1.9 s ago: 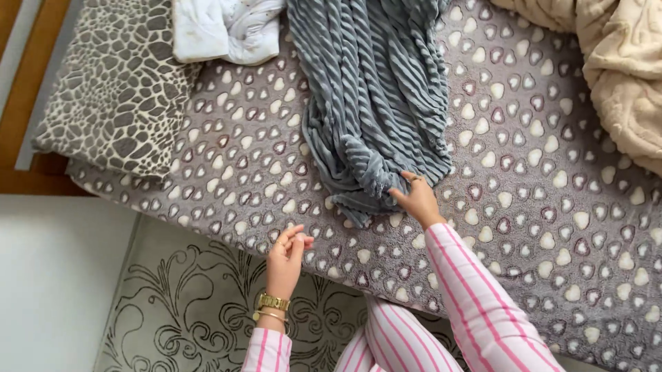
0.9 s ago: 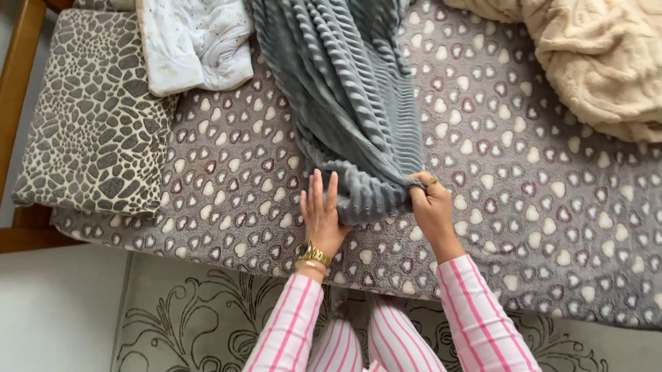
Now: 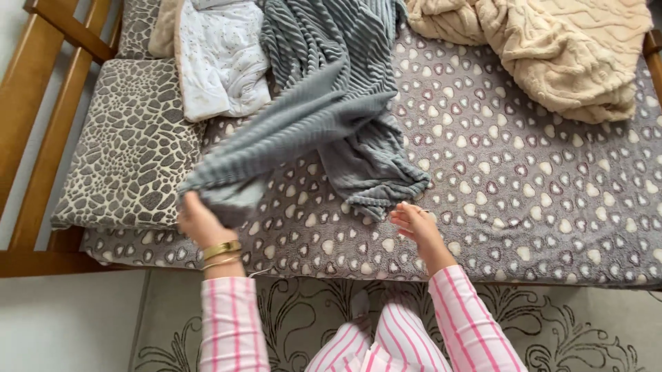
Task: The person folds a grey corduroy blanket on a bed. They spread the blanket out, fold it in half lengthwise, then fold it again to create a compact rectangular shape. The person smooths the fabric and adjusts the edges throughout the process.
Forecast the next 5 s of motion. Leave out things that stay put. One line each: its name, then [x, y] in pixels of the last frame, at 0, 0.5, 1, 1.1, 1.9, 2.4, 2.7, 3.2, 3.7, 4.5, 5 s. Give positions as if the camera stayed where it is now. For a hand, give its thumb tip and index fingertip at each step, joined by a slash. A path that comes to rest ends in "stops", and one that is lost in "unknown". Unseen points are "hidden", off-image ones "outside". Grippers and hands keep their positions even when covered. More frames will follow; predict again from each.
grey ribbed corduroy blanket: [331, 98] [324, 95] [325, 126] [320, 133] [320, 129] [318, 119] [319, 122] [316, 149] [322, 147] [340, 152] [351, 137]
left hand: [203, 174]/[200, 180] [256, 224]/[256, 225] [293, 255]/[282, 250] [287, 261]/[271, 255] [241, 243]/[231, 254] [271, 232]/[273, 229] [276, 187]/[255, 201] [329, 266]/[326, 256] [334, 270]/[331, 247] [354, 286]/[349, 267] [338, 234]/[323, 233]
right hand: [402, 201]/[397, 205] [398, 181]/[400, 179] [394, 204]/[396, 211] [382, 204]/[382, 214] [379, 203]/[382, 205] [351, 251]/[351, 249] [324, 283]/[335, 285] [326, 269]/[330, 273] [351, 254]/[349, 258] [349, 244]/[357, 247] [375, 240]/[375, 243]

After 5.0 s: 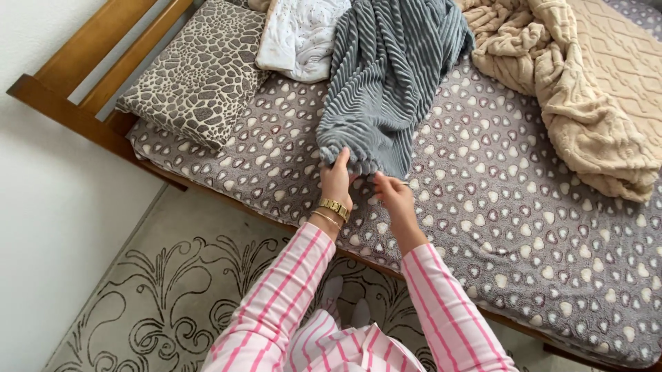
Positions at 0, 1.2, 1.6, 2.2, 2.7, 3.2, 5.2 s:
grey ribbed corduroy blanket: [388, 77] outside outside outside [359, 40] [365, 74] [400, 88]
left hand: [350, 141]/[336, 153] outside outside outside [222, 9]/[215, 21] [221, 91]/[209, 103] [192, 167]/[178, 157]
right hand: [374, 172]/[373, 182] [371, 75]/[387, 75] [374, 64]/[395, 66] outside [405, 130]/[406, 132] [419, 158]/[417, 157] [588, 126]/[595, 106]

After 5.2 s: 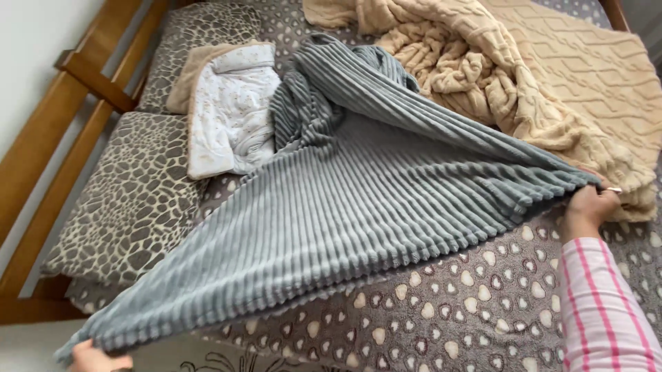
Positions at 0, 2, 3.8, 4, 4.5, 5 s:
grey ribbed corduroy blanket: [352, 196] outside hidden outside outside outside
left hand: [128, 361]/[108, 352] outside unknown
right hand: [582, 190]/[583, 167] outside unknown

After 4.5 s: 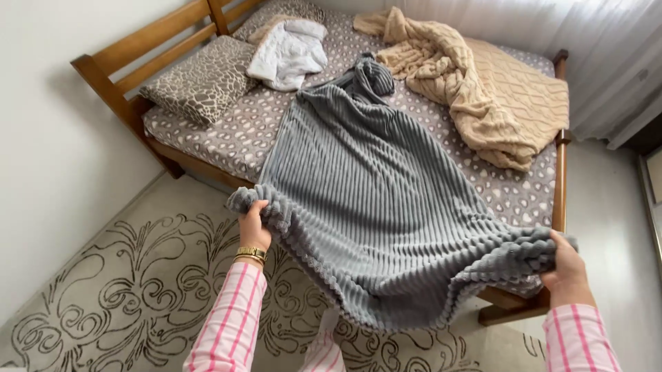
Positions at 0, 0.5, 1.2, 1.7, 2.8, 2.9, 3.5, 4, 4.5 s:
grey ribbed corduroy blanket: [378, 191] [361, 155] [358, 116] [352, 130] [341, 101] [341, 106] [346, 100] [360, 103] [369, 110]
left hand: [265, 201]/[254, 203] [258, 159]/[253, 160] [274, 108]/[263, 129] [284, 121]/[273, 131] [315, 141]/[309, 138] [316, 141]/[309, 138] [312, 135]/[310, 138] [353, 105]/[349, 106] [366, 105]/[364, 107]
right hand: [544, 228]/[542, 230] [508, 167]/[501, 167] [477, 125]/[473, 125] [424, 119]/[422, 127] [359, 64]/[363, 66] [356, 68]/[366, 69] [364, 82]/[365, 76] [347, 105]/[348, 103] [377, 102]/[375, 106]

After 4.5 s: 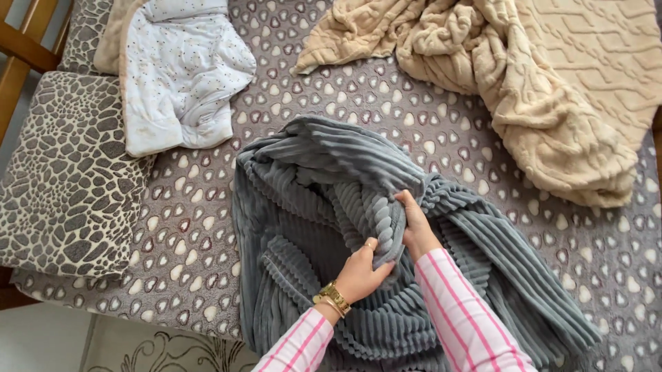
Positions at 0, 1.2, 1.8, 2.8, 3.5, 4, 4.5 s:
grey ribbed corduroy blanket: [388, 238] [391, 267] [402, 257] [395, 285] [372, 319] [321, 316] [297, 299]
left hand: [392, 264]/[382, 249] [378, 234]/[378, 230] [416, 194]/[406, 183] [382, 234]/[382, 208] [249, 221]/[250, 206] outside outside
right hand: [390, 196]/[387, 198] [384, 273]/[401, 269] [397, 288]/[398, 274] [389, 219]/[390, 206] [361, 222]/[365, 198] [356, 163]/[355, 143] [326, 196]/[319, 182]

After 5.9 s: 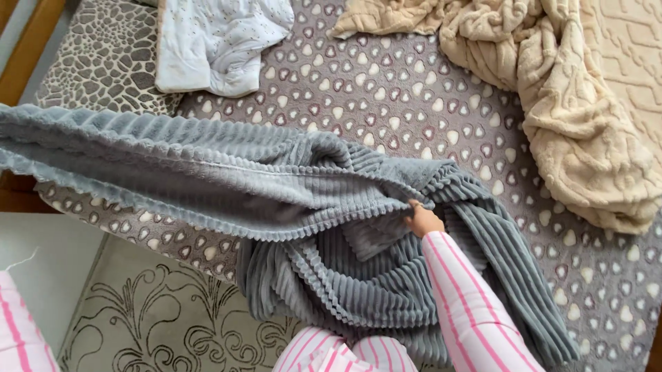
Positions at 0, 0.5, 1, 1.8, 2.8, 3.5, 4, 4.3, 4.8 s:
grey ribbed corduroy blanket: [352, 222] [351, 203] [365, 217] [353, 199] [343, 125] [364, 114] [381, 166] stops
right hand: [405, 217]/[412, 200] [594, 189]/[602, 187] [659, 198]/[655, 218] [605, 88]/[609, 76] outside outside [591, 34]/[587, 35] [512, 135]/[510, 133] [447, 232]/[444, 228]

